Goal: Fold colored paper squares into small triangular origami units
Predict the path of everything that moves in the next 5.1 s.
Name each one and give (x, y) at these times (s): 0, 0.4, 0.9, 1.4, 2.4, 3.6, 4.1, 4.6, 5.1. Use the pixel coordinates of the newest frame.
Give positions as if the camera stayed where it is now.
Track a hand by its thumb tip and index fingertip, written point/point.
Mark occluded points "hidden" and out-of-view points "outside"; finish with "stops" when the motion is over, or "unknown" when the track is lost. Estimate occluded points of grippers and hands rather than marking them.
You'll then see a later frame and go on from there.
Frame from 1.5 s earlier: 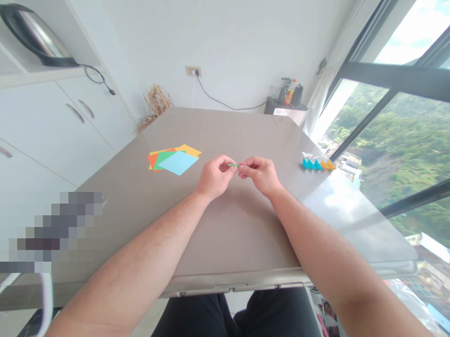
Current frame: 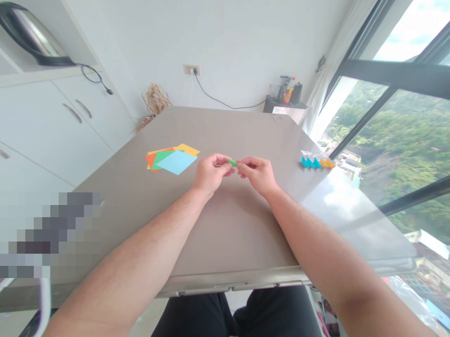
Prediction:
small folded green paper: (233, 164) (236, 163) (235, 166) (235, 168) (233, 163) (233, 178) (233, 173) (234, 165) (232, 164)
left hand: (235, 164)/(232, 160) (240, 169)/(240, 161) (239, 170)/(238, 161) (239, 169)/(237, 162) (235, 166)/(233, 160) (236, 176)/(230, 176) (236, 171)/(232, 164) (237, 171)/(235, 158) (233, 162)/(234, 164)
right hand: (238, 166)/(235, 166) (235, 168)/(238, 169) (236, 167)/(238, 166) (241, 170)/(236, 168) (240, 167)/(233, 170) (233, 177)/(236, 179) (232, 174)/(236, 176) (234, 170)/(236, 171) (235, 171)/(232, 169)

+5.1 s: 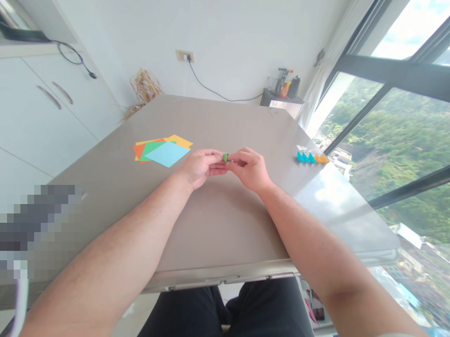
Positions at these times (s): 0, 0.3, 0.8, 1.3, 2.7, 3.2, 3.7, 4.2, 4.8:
left hand: (226, 155)/(228, 157) (226, 154)/(225, 158) (226, 156)/(225, 159) (227, 156)/(227, 158) (224, 157)/(225, 158) (223, 154)/(223, 153) (223, 154)/(223, 152) (226, 156)/(225, 153) (229, 155)/(225, 149)

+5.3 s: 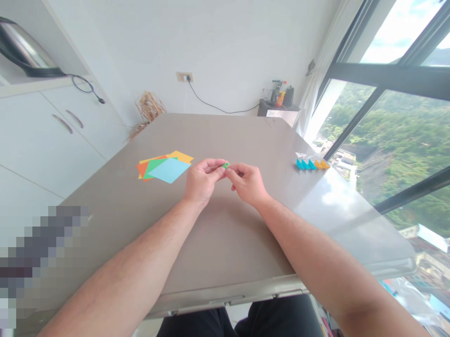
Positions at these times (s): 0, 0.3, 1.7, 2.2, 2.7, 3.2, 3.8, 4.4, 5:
small folded green paper: (226, 166) (228, 168) (226, 172) (229, 173) (229, 169) (229, 169) (228, 171) (227, 174) (208, 179)
left hand: (228, 168)/(224, 163) (231, 169)/(227, 165) (228, 172)/(227, 169) (229, 175)/(227, 174) (230, 172)/(226, 170) (230, 172)/(225, 167) (231, 175)/(227, 179) (227, 179)/(223, 183) (206, 184)/(203, 187)
right hand: (227, 171)/(225, 176) (228, 170)/(226, 174) (225, 173)/(229, 174) (229, 175)/(230, 178) (228, 173)/(234, 168) (228, 171)/(232, 170) (230, 173)/(233, 172) (227, 176)/(231, 177) (206, 181)/(213, 181)

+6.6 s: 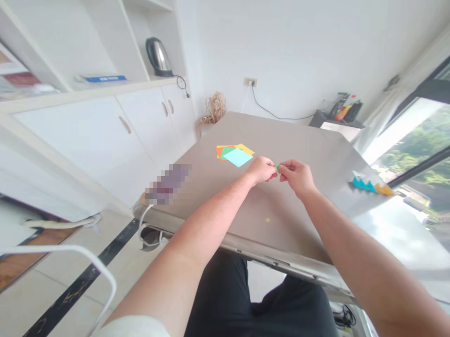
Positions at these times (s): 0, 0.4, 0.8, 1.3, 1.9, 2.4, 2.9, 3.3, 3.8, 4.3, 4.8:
small folded green paper: (277, 167) (290, 164) stops
left hand: (275, 172)/(274, 174) (288, 169)/(287, 173) (287, 169)/(286, 173) (289, 169)/(288, 172) (292, 172)/(287, 173) (288, 172)/(286, 174) (287, 173)/(288, 178) (288, 174)/(288, 180) (288, 171)/(290, 174) (290, 171)/(288, 172) (290, 169)/(287, 170)
right hand: (276, 167)/(279, 167) (294, 169)/(290, 168) (295, 171)/(291, 175) (294, 173)/(289, 176) (293, 172)/(287, 173) (293, 172)/(289, 175) (294, 174)/(292, 176) (296, 173)/(293, 177) (294, 174)/(292, 176) stops

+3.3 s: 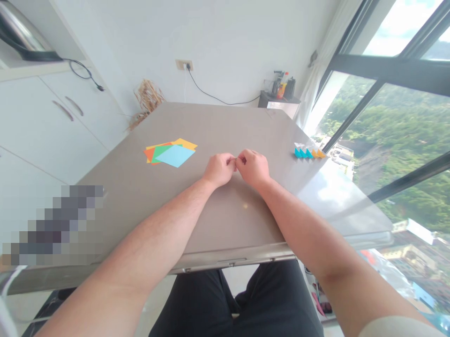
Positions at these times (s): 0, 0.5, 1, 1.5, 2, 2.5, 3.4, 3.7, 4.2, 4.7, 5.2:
left hand: (234, 163)/(236, 170) (233, 160)/(236, 163) (235, 160)/(234, 161) (235, 157)/(233, 159) (234, 158)/(234, 160) (236, 157)/(233, 159) (238, 158)/(232, 161) (238, 159)/(233, 163) (239, 159)/(234, 164) (238, 154)/(235, 161) (236, 151)/(233, 161)
right hand: (242, 161)/(240, 165) (241, 162)/(240, 163) (241, 161)/(239, 165) (238, 159)/(237, 163) (238, 158)/(232, 162) (238, 156)/(238, 156) (233, 159)/(237, 162) (235, 159)/(238, 161) (235, 159)/(239, 161) (233, 156)/(237, 163) (231, 156)/(236, 162)

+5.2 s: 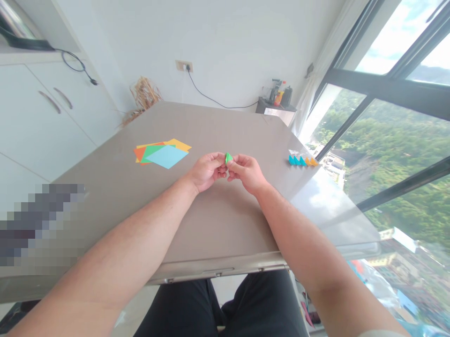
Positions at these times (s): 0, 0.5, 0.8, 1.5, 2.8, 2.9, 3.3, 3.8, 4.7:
left hand: (230, 156)/(226, 165) (231, 157)/(226, 165) (230, 157)/(224, 164) (230, 163)/(226, 165) (229, 166)/(229, 166) (229, 166)/(228, 166) (223, 164)/(226, 162) (219, 161)/(221, 160) (227, 163)/(222, 161)
right hand: (224, 161)/(229, 167) (225, 164)/(229, 169) (226, 161)/(232, 165) (227, 163)/(230, 165) (233, 167)/(232, 169) (234, 166)/(232, 168) (239, 168)/(231, 164) (231, 167)/(230, 166) (232, 165)/(235, 162)

